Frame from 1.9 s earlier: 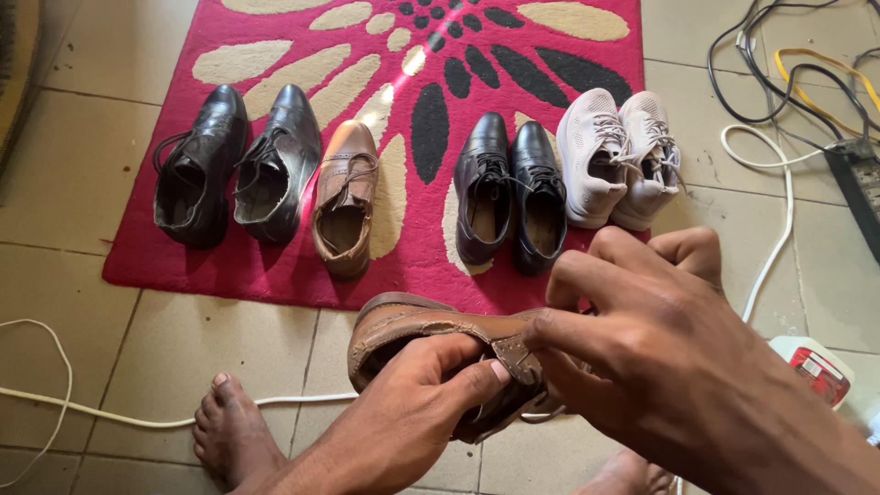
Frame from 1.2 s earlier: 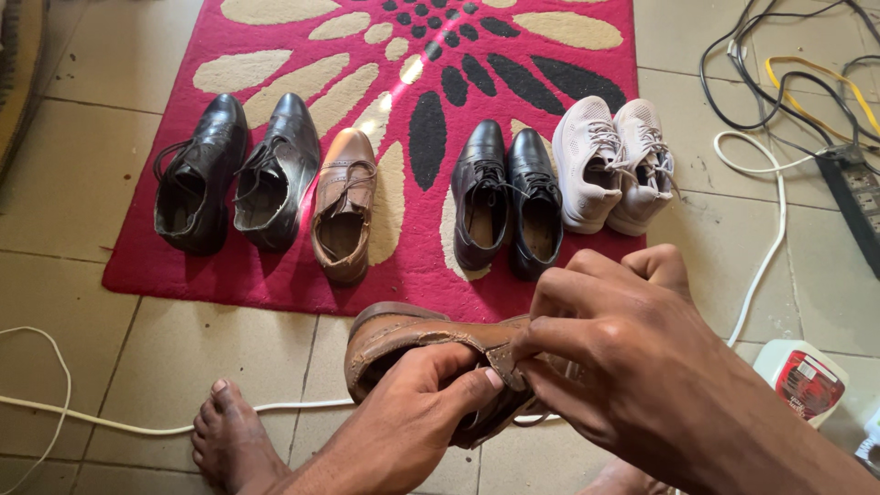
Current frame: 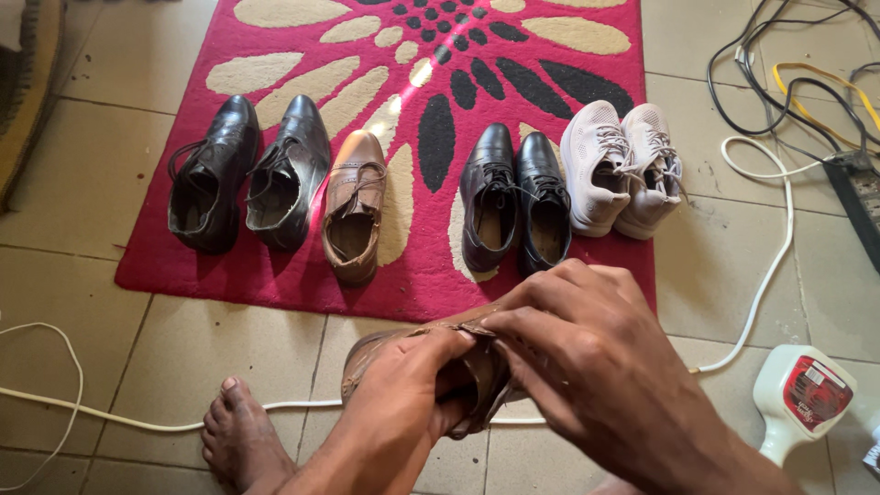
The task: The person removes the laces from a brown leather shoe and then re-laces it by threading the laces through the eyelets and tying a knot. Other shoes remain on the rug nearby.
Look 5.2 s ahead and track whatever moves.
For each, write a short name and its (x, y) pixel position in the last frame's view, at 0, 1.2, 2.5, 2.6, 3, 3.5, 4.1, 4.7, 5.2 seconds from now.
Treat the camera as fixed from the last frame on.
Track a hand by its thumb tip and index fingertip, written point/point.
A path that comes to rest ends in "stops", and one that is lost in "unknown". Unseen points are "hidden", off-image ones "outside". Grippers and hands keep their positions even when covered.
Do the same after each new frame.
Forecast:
brown leather brogue shoe: (474, 351) (474, 306) (487, 293) (492, 294) (503, 308) (483, 290) (470, 295) (462, 286) (442, 288)
brown shoelace: hidden (461, 341) (475, 355) (475, 353) (479, 331) (491, 337) (495, 319) (497, 318) (465, 352)
left hand: (459, 338)/(482, 345) (420, 311)/(445, 318) (451, 319)/(469, 331) (447, 319)/(468, 329) (451, 346)/(450, 338) (461, 342)/(470, 322) (473, 357)/(485, 341) (461, 351)/(481, 336) (448, 322)/(464, 311)
right hand: (501, 358)/(491, 326) (444, 449)/(440, 433) (474, 392)/(479, 395) (476, 409)/(481, 411) (488, 388)/(494, 385) (494, 371)/(487, 346) (484, 377)/(492, 361) (474, 367)/(492, 360) (467, 406)/(480, 455)

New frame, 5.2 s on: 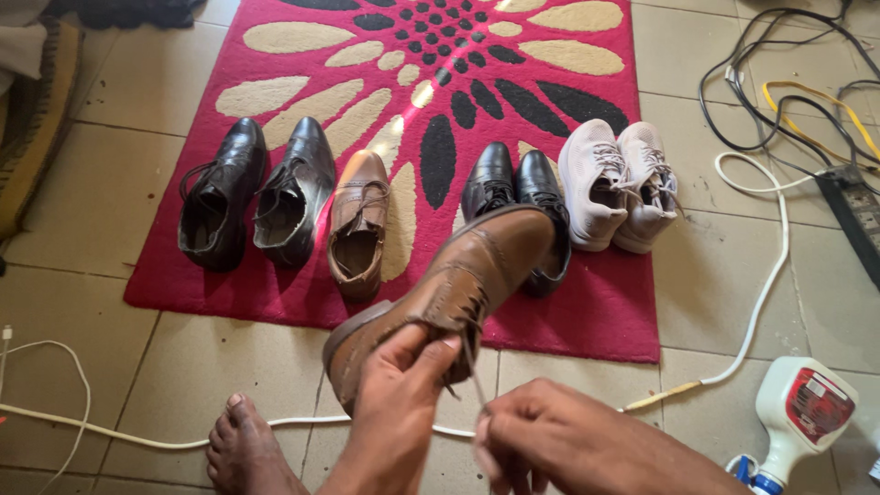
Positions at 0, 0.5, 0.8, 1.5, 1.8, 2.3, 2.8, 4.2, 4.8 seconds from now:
brown leather brogue shoe: (447, 300) (469, 341) (502, 425) (542, 430) (546, 431) (548, 430) (548, 431) (535, 442) (492, 392)
brown shoelace: (472, 364) (526, 314) (538, 352) (523, 317) (513, 322) (519, 330) (521, 328) (525, 360) (474, 318)
left hand: (453, 334)/(469, 323) (465, 415)/(455, 372) (467, 427)/(487, 378) (507, 450)/(521, 413) (513, 442)/(517, 410) (511, 430)/(503, 400) (514, 425)/(502, 398) (498, 426)/(509, 406) (477, 362)/(465, 337)
right hand: (475, 419)/(489, 469) (588, 266)/(516, 293) (582, 287)/(524, 251) (555, 373)/(540, 364) (561, 381)/(555, 366) (540, 387)/(539, 365) (539, 382)/(534, 328) (532, 408)/(524, 344) (507, 390)/(489, 294)

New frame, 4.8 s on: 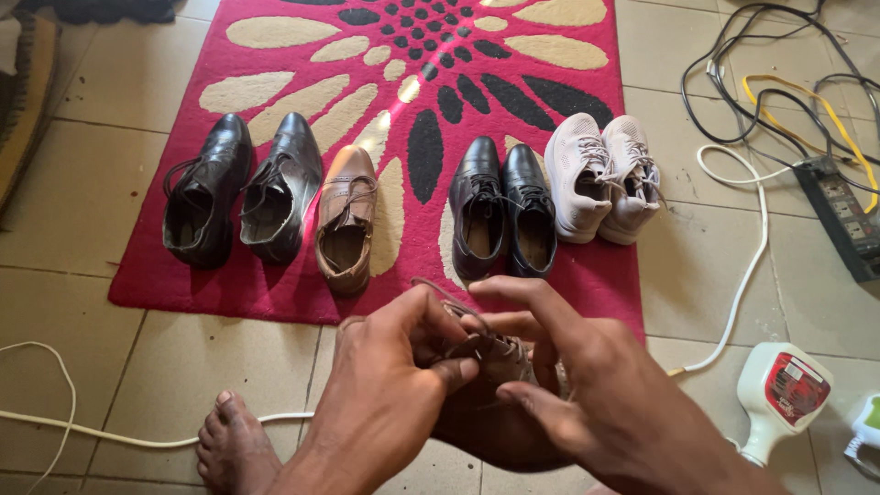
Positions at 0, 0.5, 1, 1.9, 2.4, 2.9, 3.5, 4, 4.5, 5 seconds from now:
brown leather brogue shoe: (488, 392) (489, 392) (474, 342) (486, 307) (466, 288) (450, 331) (437, 306) (424, 288) (440, 266) (436, 263)
brown shoelace: (470, 319) (462, 316) (494, 357) (463, 396) (450, 338) (477, 356) (450, 368) (418, 339) (435, 266) (434, 266)
left hand: (473, 363)/(461, 338) (481, 376)/(469, 362) (446, 360)/(436, 335) (421, 320)/(463, 293) (402, 303)/(438, 291) (405, 336)/(450, 311) (389, 326)/(424, 303) (395, 311)/(429, 297) (426, 276)/(445, 264) (450, 309)/(445, 309)
right hand: (503, 390)/(484, 295) (516, 378)/(498, 351) (611, 280)/(586, 286) (479, 492)/(522, 492) (498, 401)/(509, 339) (444, 395)/(486, 353) (448, 411)/(456, 430) (423, 410)/(422, 440) (451, 289)/(450, 309) (443, 301)/(447, 320)

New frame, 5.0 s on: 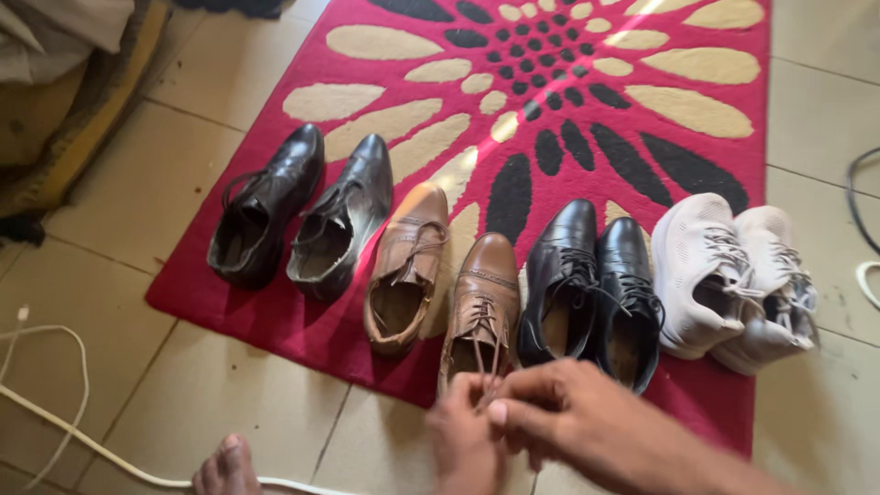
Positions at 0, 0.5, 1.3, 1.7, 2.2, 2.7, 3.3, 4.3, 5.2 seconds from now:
brown leather brogue shoe: (481, 316) (498, 302) (498, 278) (499, 264) (496, 271) (493, 275) (484, 294) (481, 307) (483, 322)
brown shoelace: (484, 344) (499, 337) (496, 305) (495, 303) (492, 311) (490, 313) (482, 318) (479, 318) (477, 329)
left hand: (497, 386)/(488, 381) (523, 402)/(516, 390) (463, 341)/(464, 313) (457, 338)/(450, 319) (455, 343)/(446, 327) (455, 347)/(445, 329) (444, 337)/(437, 324) (456, 347)/(445, 335) (501, 297)/(497, 284)
right hand: (496, 410)/(498, 431) (497, 455)/(495, 456) (517, 339)/(524, 317) (512, 336)/(529, 308) (512, 343)/(523, 320) (509, 347)/(518, 335) (524, 361)/(530, 346) (512, 360)/(516, 339) (513, 355)/(512, 337)

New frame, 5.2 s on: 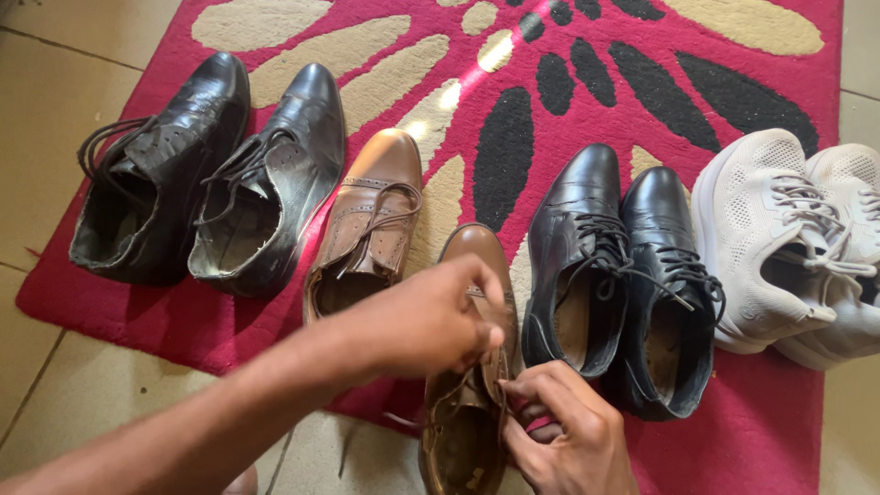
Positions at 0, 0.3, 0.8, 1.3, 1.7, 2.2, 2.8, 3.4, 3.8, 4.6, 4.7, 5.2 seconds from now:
brown shoelace: (461, 378) (450, 378) (457, 370) (483, 327) (477, 325) (499, 290) (524, 314) (537, 307) (535, 319) (469, 368) (466, 369) (462, 355)
left hand: (499, 338)/(495, 314) (464, 347)/(465, 298) (440, 344)/(464, 291) (477, 341)/(468, 332) (489, 251)/(498, 261) (486, 293)/(494, 324) (466, 369)/(456, 340) (482, 360)/(465, 356) (464, 379)/(461, 361) outside outside (438, 357)/(433, 353)
right hand: (509, 415)/(511, 390) (504, 405)/(499, 374) (464, 365)/(476, 362) (525, 304)/(506, 309) (471, 346)/(478, 348) (547, 284)/(532, 295) (596, 309)/(686, 221) (512, 383)/(512, 360) (513, 384)/(507, 352) (508, 376)/(516, 337) (511, 373)/(515, 336) (496, 380)/(502, 359)

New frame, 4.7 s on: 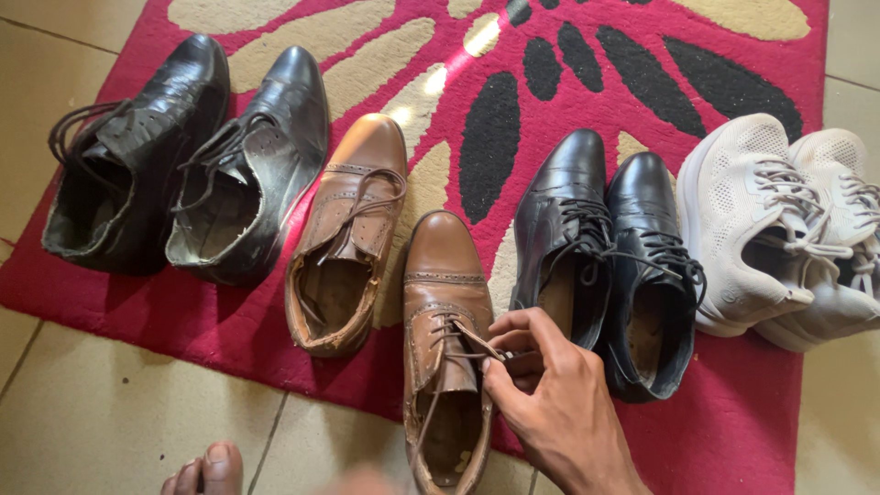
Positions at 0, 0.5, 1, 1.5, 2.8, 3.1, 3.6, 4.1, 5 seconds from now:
brown shoelace: (444, 357) (441, 344) (441, 346) (459, 363) (425, 350) (437, 371) (430, 337) (442, 355) (438, 353)
left hand: outside (417, 347)/(413, 342) (418, 350)/(416, 331) (434, 418)/(433, 394) (413, 430)/(378, 426) outside (408, 394)/(410, 366) (421, 368)/(426, 349) (432, 405)/(438, 385)
right hand: (490, 361)/(495, 324) (476, 369)/(483, 347) (475, 381)/(481, 362) (488, 379)/(491, 341) (476, 382)/(478, 356) (476, 383)/(478, 358) (447, 412)/(454, 374) (469, 386)/(475, 380) (460, 422)/(454, 400)

